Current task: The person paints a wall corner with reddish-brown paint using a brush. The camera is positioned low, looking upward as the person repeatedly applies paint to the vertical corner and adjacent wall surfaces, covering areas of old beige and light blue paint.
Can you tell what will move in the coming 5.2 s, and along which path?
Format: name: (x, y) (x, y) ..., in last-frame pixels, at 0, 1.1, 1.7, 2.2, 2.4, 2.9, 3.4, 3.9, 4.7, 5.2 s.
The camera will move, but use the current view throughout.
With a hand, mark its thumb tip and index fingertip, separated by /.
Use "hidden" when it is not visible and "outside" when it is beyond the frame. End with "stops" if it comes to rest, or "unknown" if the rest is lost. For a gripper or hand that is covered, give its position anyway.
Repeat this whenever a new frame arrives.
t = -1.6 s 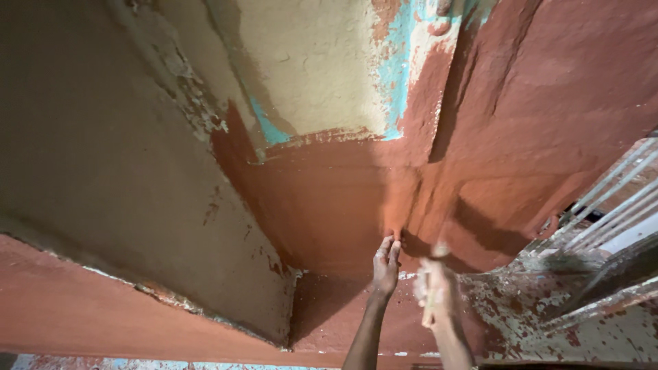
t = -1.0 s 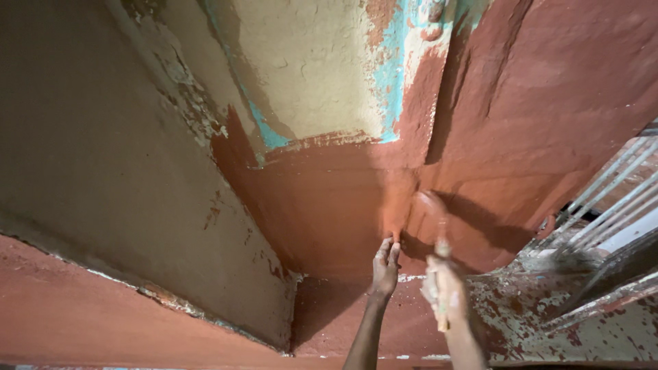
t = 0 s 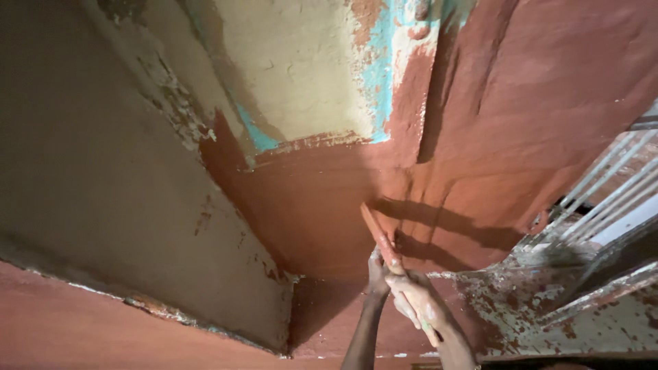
wooden-handled paintbrush: (394, 265) (420, 252) (393, 268) (465, 264) (435, 261) (413, 269) (400, 273) (401, 281) (413, 271) (406, 270)
right hand: (398, 275)/(400, 288) (414, 261)/(414, 272) (389, 278)/(388, 290) (450, 270)/(447, 276) (423, 272)/(421, 280) (405, 281)/(404, 289) (391, 278)/(392, 291) (389, 295)/(397, 294) (401, 284)/(403, 293) (398, 287)/(397, 291)

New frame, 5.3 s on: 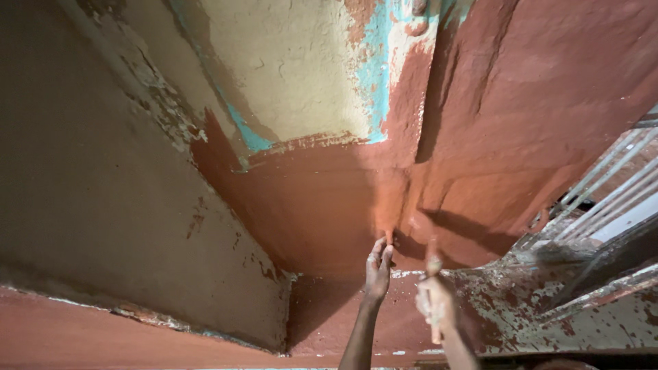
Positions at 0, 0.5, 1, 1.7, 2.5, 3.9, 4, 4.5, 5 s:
wooden-handled paintbrush: (433, 267) (388, 272) (429, 263) (377, 277) (373, 269) (454, 253) (456, 252) (378, 266) (461, 249)
left hand: (391, 244)/(392, 234) (392, 239)/(393, 230) (389, 241)/(387, 228) (389, 240)/(382, 228) (385, 237)/(385, 226) (390, 237)/(383, 228) (389, 238)/(384, 229) (375, 241)/(379, 230) (387, 238)/(389, 231)
right hand: (423, 284)/(420, 286) (382, 286)/(382, 293) (418, 278)/(425, 293) (377, 290)/(378, 300) (367, 284)/(366, 289) (436, 262)/(438, 279) (435, 260)/(437, 276) (376, 275)/(378, 285) (451, 255)/(444, 264)

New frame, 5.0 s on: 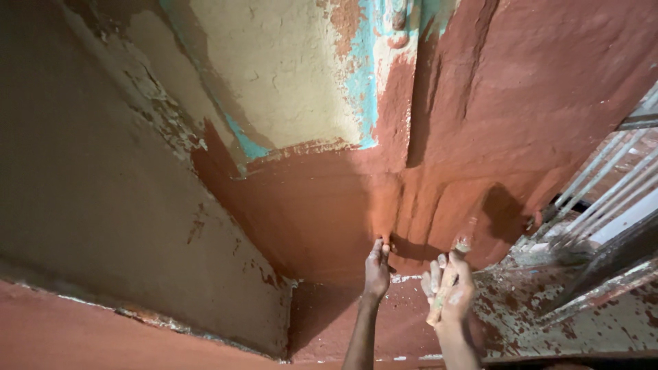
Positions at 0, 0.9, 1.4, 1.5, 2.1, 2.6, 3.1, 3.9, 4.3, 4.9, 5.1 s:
wooden-handled paintbrush: (460, 250) (467, 262) (386, 277) (409, 270) (374, 282) (452, 269) (379, 288) (378, 285) (425, 276) (368, 283) (393, 278)
left hand: (387, 242)/(389, 235) (387, 242)/(389, 236) (374, 236)/(379, 225) (389, 236)/(385, 227) (369, 239)/(379, 226) (387, 243)/(394, 245) (383, 243)/(380, 232) (382, 242)/(391, 239) (387, 246)/(393, 243) (387, 245)/(387, 235) (388, 246)/(388, 240)
right hand: (450, 256)/(442, 265) (448, 269)/(442, 274) (382, 289)/(385, 299) (402, 281)/(405, 294) (372, 296)/(374, 305) (436, 277)/(432, 287) (376, 304)/(382, 302) (374, 295)/(376, 286) (414, 287)/(419, 277) (367, 295)/(367, 302) (385, 294)/(386, 301)

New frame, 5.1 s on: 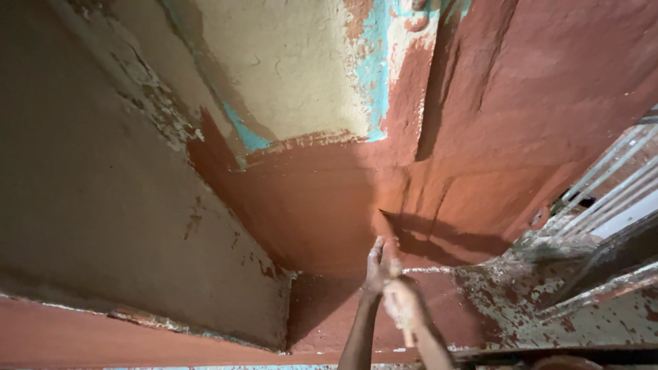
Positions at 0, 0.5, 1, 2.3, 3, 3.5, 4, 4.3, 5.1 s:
wooden-handled paintbrush: (395, 269) (429, 257) (428, 261) (409, 249) (469, 244) (394, 255) (410, 247) (377, 266) (372, 275)
left hand: (391, 238)/(390, 231) (390, 238)/(396, 235) (391, 236)/(396, 233) (392, 234)/(395, 227) (391, 236)/(393, 230) (380, 242)/(391, 235) (387, 236)/(394, 229) (381, 244)/(385, 227) (365, 241)/(379, 223)
right hand: (387, 286)/(388, 293) (416, 275)/(416, 277) (419, 275)/(421, 287) (400, 262)/(400, 274) (447, 253)/(447, 263) (387, 271)/(391, 282) (401, 263)/(401, 270) (372, 277)/(377, 282) (370, 291)/(369, 291)

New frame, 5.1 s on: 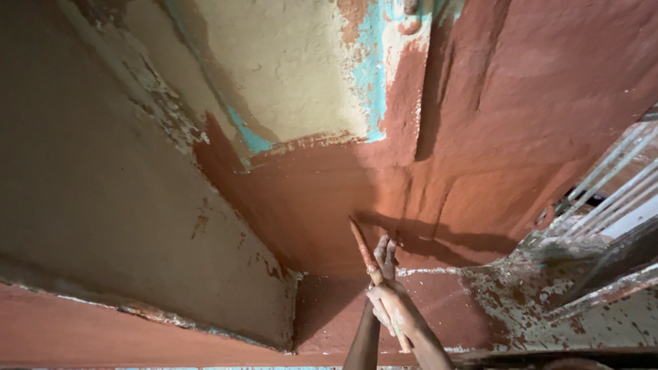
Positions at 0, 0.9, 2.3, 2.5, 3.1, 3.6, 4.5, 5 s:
wooden-handled paintbrush: (376, 276) (380, 278) (412, 260) (373, 276) (457, 260) (405, 267) (425, 264) (408, 264)
left hand: (369, 243)/(383, 225) (376, 235)/(374, 223) (390, 236)/(397, 229) (373, 250)/(377, 228) (394, 238)/(395, 229) (393, 239)/(399, 234) (396, 237)/(396, 230) (396, 237)/(395, 228)
right hand: (374, 292)/(373, 292) (378, 292)/(379, 296) (402, 274)/(404, 281) (372, 286)/(377, 276) (439, 268)/(438, 267) (400, 285)/(402, 292) (415, 276)/(418, 290) (400, 279)/(401, 288)

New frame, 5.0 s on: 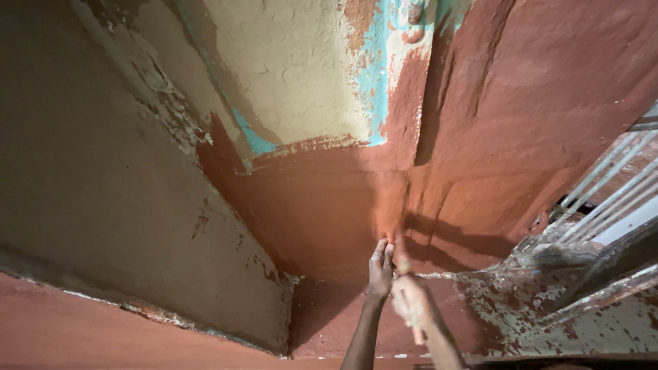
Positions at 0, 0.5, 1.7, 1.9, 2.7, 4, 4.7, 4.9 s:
wooden-handled paintbrush: (404, 267) (455, 273) (432, 275) (380, 285) (383, 274) (462, 259) (399, 264) (465, 257)
left hand: (393, 241)/(392, 231) (391, 242)/(394, 237) (392, 239)/(393, 231) (385, 241)/(393, 232) (378, 238)/(388, 225) (392, 239)/(396, 233) stops
right hand: (397, 282)/(397, 291) (445, 282)/(445, 267) (423, 288)/(426, 283) (382, 298)/(387, 292) (383, 286)/(382, 281) (448, 271)/(451, 283) (393, 280)/(393, 287) (451, 272)/(450, 270)

